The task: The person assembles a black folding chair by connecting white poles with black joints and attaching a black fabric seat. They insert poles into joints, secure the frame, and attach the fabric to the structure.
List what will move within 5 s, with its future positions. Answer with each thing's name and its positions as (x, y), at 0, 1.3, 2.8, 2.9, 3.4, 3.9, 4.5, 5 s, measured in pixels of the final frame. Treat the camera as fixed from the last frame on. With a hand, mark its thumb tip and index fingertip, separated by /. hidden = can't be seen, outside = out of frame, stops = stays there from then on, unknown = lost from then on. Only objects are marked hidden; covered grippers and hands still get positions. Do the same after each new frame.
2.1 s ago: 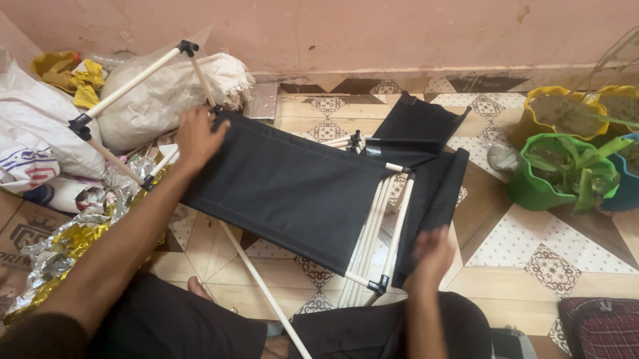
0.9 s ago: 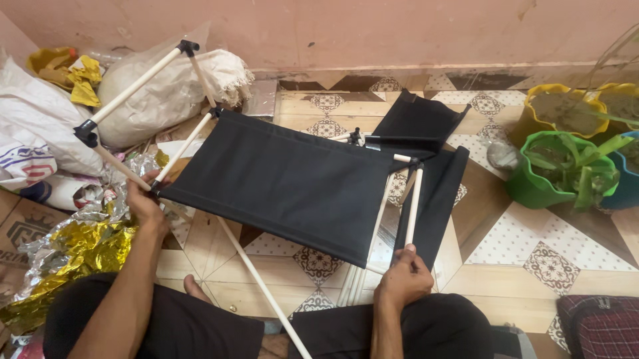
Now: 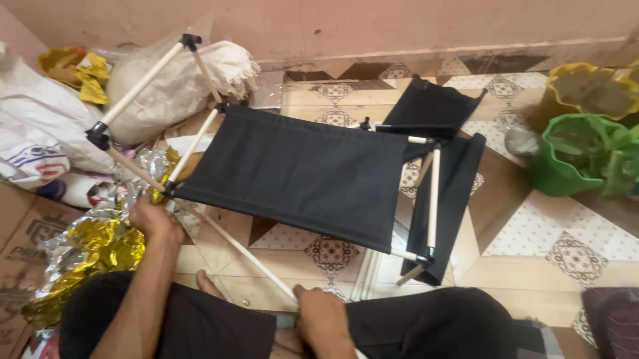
long white pole: (275, 277) (546, 126) (280, 123) (268, 133) (268, 132) (270, 132) (269, 133) (276, 128)
left hand: (147, 194)/(152, 193) (216, 188)/(215, 184) (233, 186)/(241, 191) (233, 190)/(236, 192) (232, 189)/(233, 190) (231, 188)/(225, 185) (229, 186)/(223, 183) (228, 182)/(215, 179)
right hand: (307, 310)/(301, 298) (491, 193)/(458, 202) (343, 245)/(362, 223) (350, 238)/(364, 229) (362, 222)/(364, 216) (272, 181)/(273, 172) (304, 218)/(305, 208) (296, 260)/(296, 257)

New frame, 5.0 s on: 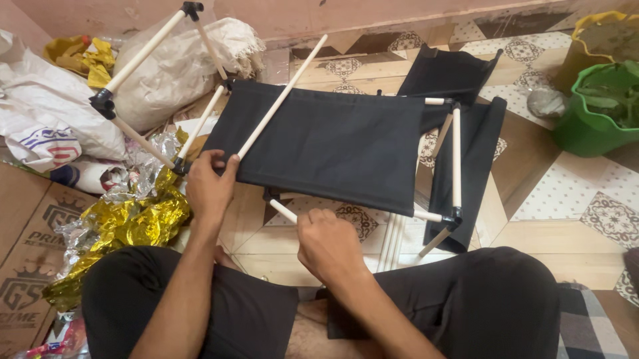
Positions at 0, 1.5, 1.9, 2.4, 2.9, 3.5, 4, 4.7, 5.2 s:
U-shaped white pole section with black joints: (290, 214) (428, 67) (572, 68) (537, 74) (532, 76) (528, 74) (521, 71) (520, 66) (518, 64)
left hand: (235, 158)/(221, 156) (375, 89)/(405, 96) (354, 195)/(363, 199) (356, 197)/(363, 199) (356, 196)/(362, 199) (356, 198)/(362, 200) (356, 197)/(363, 199) (383, 217)/(388, 219) (442, 235)/(434, 213)
right hand: (309, 230)/(309, 227) (384, 187)/(386, 187) (531, 169)/(514, 204) (499, 171)/(488, 203) (497, 175)/(483, 207) (490, 169)/(470, 198) (485, 170)/(466, 195) (478, 163)/(466, 194) (476, 163)/(467, 194)

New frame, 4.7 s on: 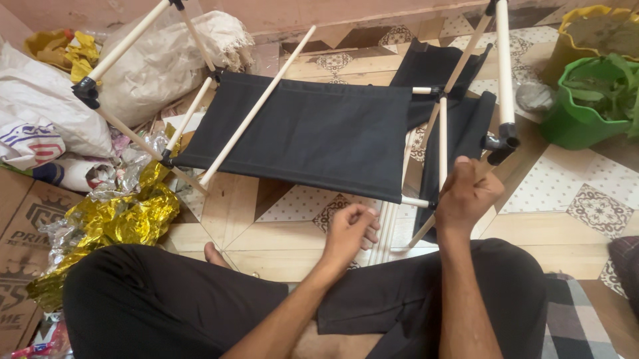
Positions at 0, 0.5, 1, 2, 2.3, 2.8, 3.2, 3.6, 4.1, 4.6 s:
white pole frame with black fabric seat: (300, 134) (300, 134) (290, 139) (288, 141) (288, 140) (280, 146) (280, 147) (281, 148) (283, 148) (288, 147)
U-shaped white pole section with black joints: (504, 62) (502, 60) (476, 81) (467, 95) (470, 95) (453, 91) (457, 95) (459, 96) (461, 98) (474, 102)
left hand: (373, 213)/(378, 215) (431, 230)/(423, 209) (423, 221)/(426, 232) (413, 232)/(418, 242) (414, 231)/(416, 244) (411, 229)/(416, 241) (415, 233)/(417, 244) (417, 233)/(415, 248) (417, 235)/(413, 250) (418, 238)/(420, 248)
right hand: (465, 158)/(453, 189) (462, 158)/(454, 189) (492, 171)/(450, 168) (448, 62)/(446, 68) (450, 61)/(450, 76) (430, 52)/(430, 72) (433, 56)/(431, 75) (432, 55)/(433, 82) (433, 56)/(434, 83) (445, 61)/(440, 90)

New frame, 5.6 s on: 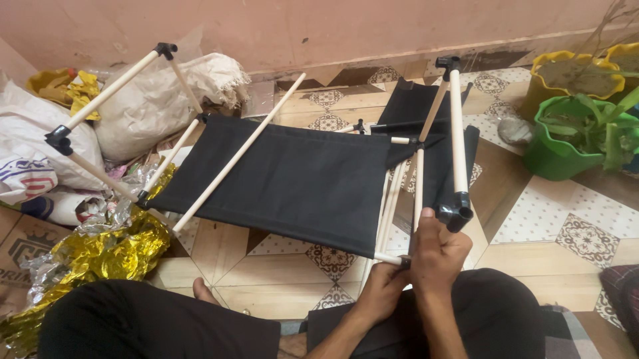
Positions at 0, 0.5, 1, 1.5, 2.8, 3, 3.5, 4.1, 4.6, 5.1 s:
white pole frame with black fabric seat: (280, 183) (279, 184) (271, 184) stops
U-shaped white pole section with black joints: (457, 130) (456, 132) (440, 136) (438, 137) (430, 138) (430, 138) (433, 145) (427, 142) (435, 137) (435, 137)
left hand: (412, 273)/(421, 271) (412, 285)/(414, 268) (412, 286)/(404, 279) (412, 276)/(407, 266) (414, 279)/(412, 270) (420, 290)/(391, 293) (421, 290)/(412, 289) (418, 288)/(405, 291) (422, 275)/(412, 280) (296, 295)/(296, 291)
right hand: (429, 212)/(419, 250) (425, 216)/(419, 252) (407, 218)/(397, 247) (405, 222)/(389, 248) (453, 247)/(418, 237) (436, 149)/(461, 131) (412, 91)/(419, 107) (408, 101)/(411, 123) (449, 184)/(447, 180) (428, 253)/(433, 221)

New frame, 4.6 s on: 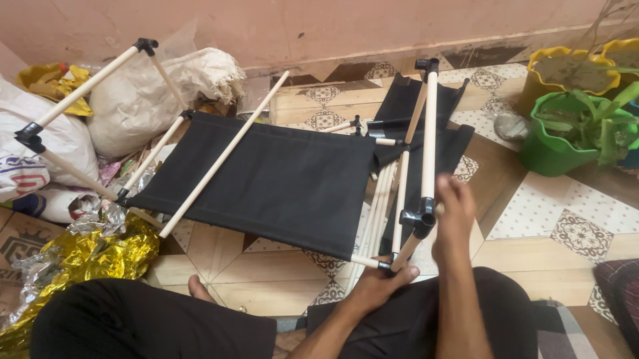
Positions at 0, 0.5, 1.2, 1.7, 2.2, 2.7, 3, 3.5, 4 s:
white pole frame with black fabric seat: (263, 182) (263, 183) (293, 175) stops
long white pole: (227, 153) (227, 153) (250, 133) (283, 154) (263, 134) (275, 105) (397, 143) (364, 129) (274, 115)
U-shaped white pole section with black joints: (430, 134) (430, 134) (480, 97) stops
left hand: (417, 272)/(407, 277) (292, 293)/(292, 288) (226, 189)/(219, 184) (186, 218)/(178, 200) (183, 210)/(180, 197) (225, 204)/(243, 221) (297, 247)/(311, 264) (275, 232)/(286, 249) (226, 205)/(234, 212)
right hand: (444, 181)/(442, 177) (422, 251)/(428, 219) (470, 187)/(479, 174) (469, 238)/(497, 235) (403, 226)/(398, 229) (333, 241)/(330, 248) (348, 229)/(335, 211) (375, 221)/(358, 220) (484, 244)/(475, 249)

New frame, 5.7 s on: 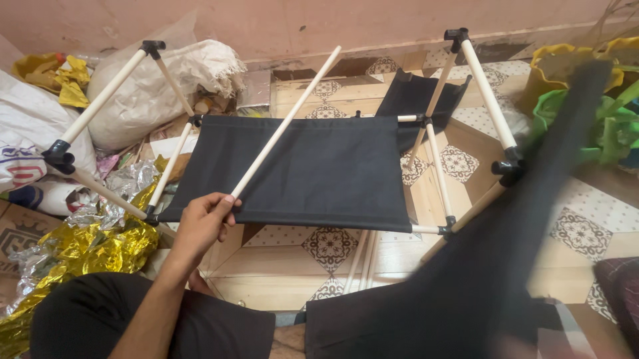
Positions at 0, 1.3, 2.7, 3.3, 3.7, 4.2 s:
long white pole: (285, 124) (157, 100) (155, 101) (109, 100) (162, 101) (156, 106)
black fabric panel: (509, 244) (289, 175) (302, 201) (308, 205) (342, 147) (342, 149)
left hand: (230, 199)/(238, 206) (210, 184)/(200, 188) (218, 173)/(207, 175) (193, 169)/(176, 182) (227, 172)/(209, 185) (255, 165)/(240, 176)
right hand: (338, 338)/(346, 343) (317, 122)/(330, 74) (346, 199)/(395, 161) (375, 241)/(365, 236) (451, 135)/(440, 118) (460, 137)/(448, 120)

